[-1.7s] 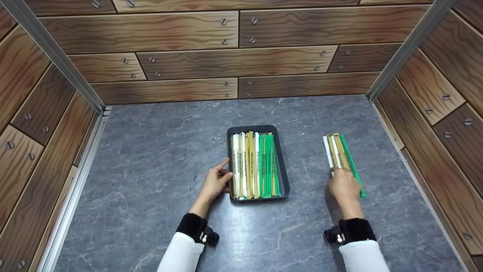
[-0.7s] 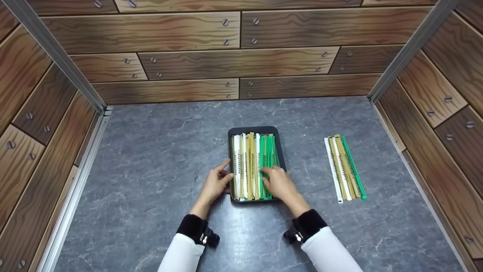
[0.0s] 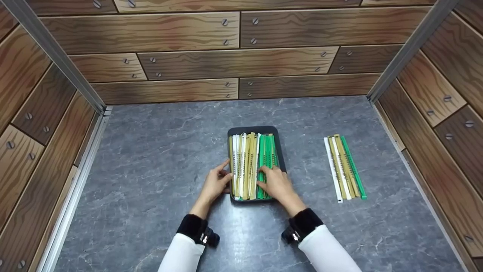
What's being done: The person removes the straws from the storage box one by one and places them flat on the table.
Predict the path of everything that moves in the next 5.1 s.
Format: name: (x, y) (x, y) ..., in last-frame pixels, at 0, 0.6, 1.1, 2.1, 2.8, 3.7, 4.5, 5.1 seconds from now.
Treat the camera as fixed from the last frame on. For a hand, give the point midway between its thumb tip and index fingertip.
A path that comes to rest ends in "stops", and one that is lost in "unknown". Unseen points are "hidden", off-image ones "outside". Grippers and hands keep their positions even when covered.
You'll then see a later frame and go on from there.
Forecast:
gold wrapped straw: hidden (266, 164) (269, 165) (295, 160) (319, 163) (334, 167) stops
right hand: (264, 179) (268, 177) (270, 173) (307, 171) (331, 176) (317, 169) (263, 176) (265, 178)

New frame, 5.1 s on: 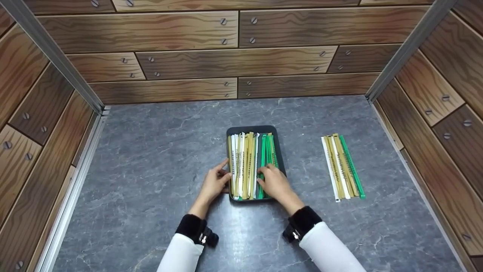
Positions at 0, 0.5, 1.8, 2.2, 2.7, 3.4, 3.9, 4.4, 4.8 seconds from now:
green wrapped straw: (263, 165) (262, 165) (310, 157) (335, 165) (339, 166) stops
right hand: (264, 178) (268, 175) (317, 166) (343, 171) (350, 172) (301, 166) (269, 174) (272, 180) (270, 179)

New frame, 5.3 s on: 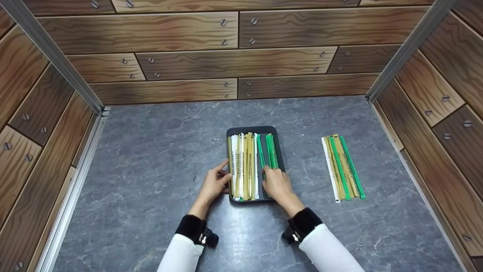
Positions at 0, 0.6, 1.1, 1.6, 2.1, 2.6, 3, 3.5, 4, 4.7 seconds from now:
green wrapped straw: (263, 165) (264, 164) (277, 157) (317, 155) (340, 163) (341, 168) stops
right hand: (272, 179) (274, 174) (289, 173) (326, 170) (347, 176) (348, 177) (318, 172) (279, 175) (277, 183) (276, 182)

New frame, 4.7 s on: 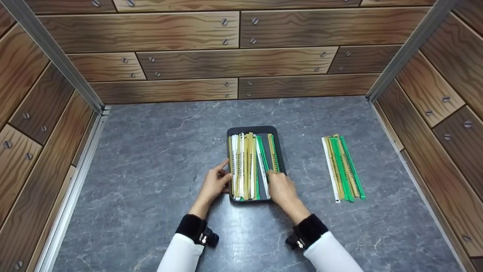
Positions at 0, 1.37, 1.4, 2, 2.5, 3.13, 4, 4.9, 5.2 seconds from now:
green wrapped straw: (266, 165) (334, 163) (335, 164) (336, 169) stops
right hand: (277, 181) (344, 176) (344, 177) (338, 175) (301, 170) (288, 166) (285, 170) (250, 185) (257, 185)

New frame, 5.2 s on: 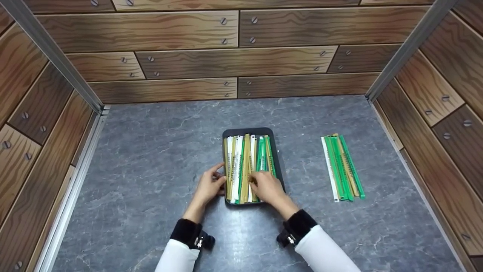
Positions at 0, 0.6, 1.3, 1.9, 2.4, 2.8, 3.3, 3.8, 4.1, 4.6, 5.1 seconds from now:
gold wrapped straw: (248, 168) (270, 158) (321, 160) (325, 167) stops
white wrapped straw: (237, 168) (237, 168) (237, 168) (237, 168) (237, 168) (237, 167) (238, 166) (256, 162) (271, 167) (280, 165) (325, 165)
left hand: (233, 173) (232, 172) (233, 172) (233, 172) (238, 169) (245, 179) (245, 182) (259, 178) (270, 184) (273, 186) (257, 182)
right hand: (257, 185) (281, 171) (329, 171) (335, 176) (314, 174) (301, 174) (298, 174) (286, 173) (278, 170) (284, 171) (328, 169)

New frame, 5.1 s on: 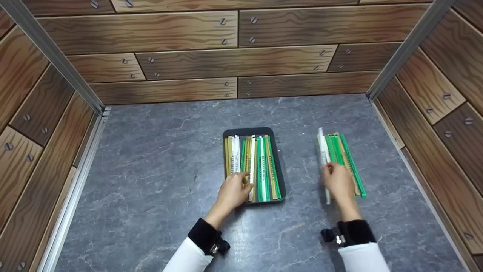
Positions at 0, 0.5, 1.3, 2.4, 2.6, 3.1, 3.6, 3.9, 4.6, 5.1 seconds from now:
gold wrapped straw: (247, 167) (247, 167) (247, 167) (249, 167) (250, 165) (263, 162) (280, 165) (294, 163) (332, 165) (330, 167)
left hand: (258, 182) (255, 182) (253, 188) (251, 190) (251, 189) (262, 182) (276, 191) (272, 189) (257, 185) (256, 185)
right hand: (329, 168) (338, 167) (320, 166) (304, 171) (303, 172) (289, 171) (283, 168) (296, 166) (336, 165) (336, 167)

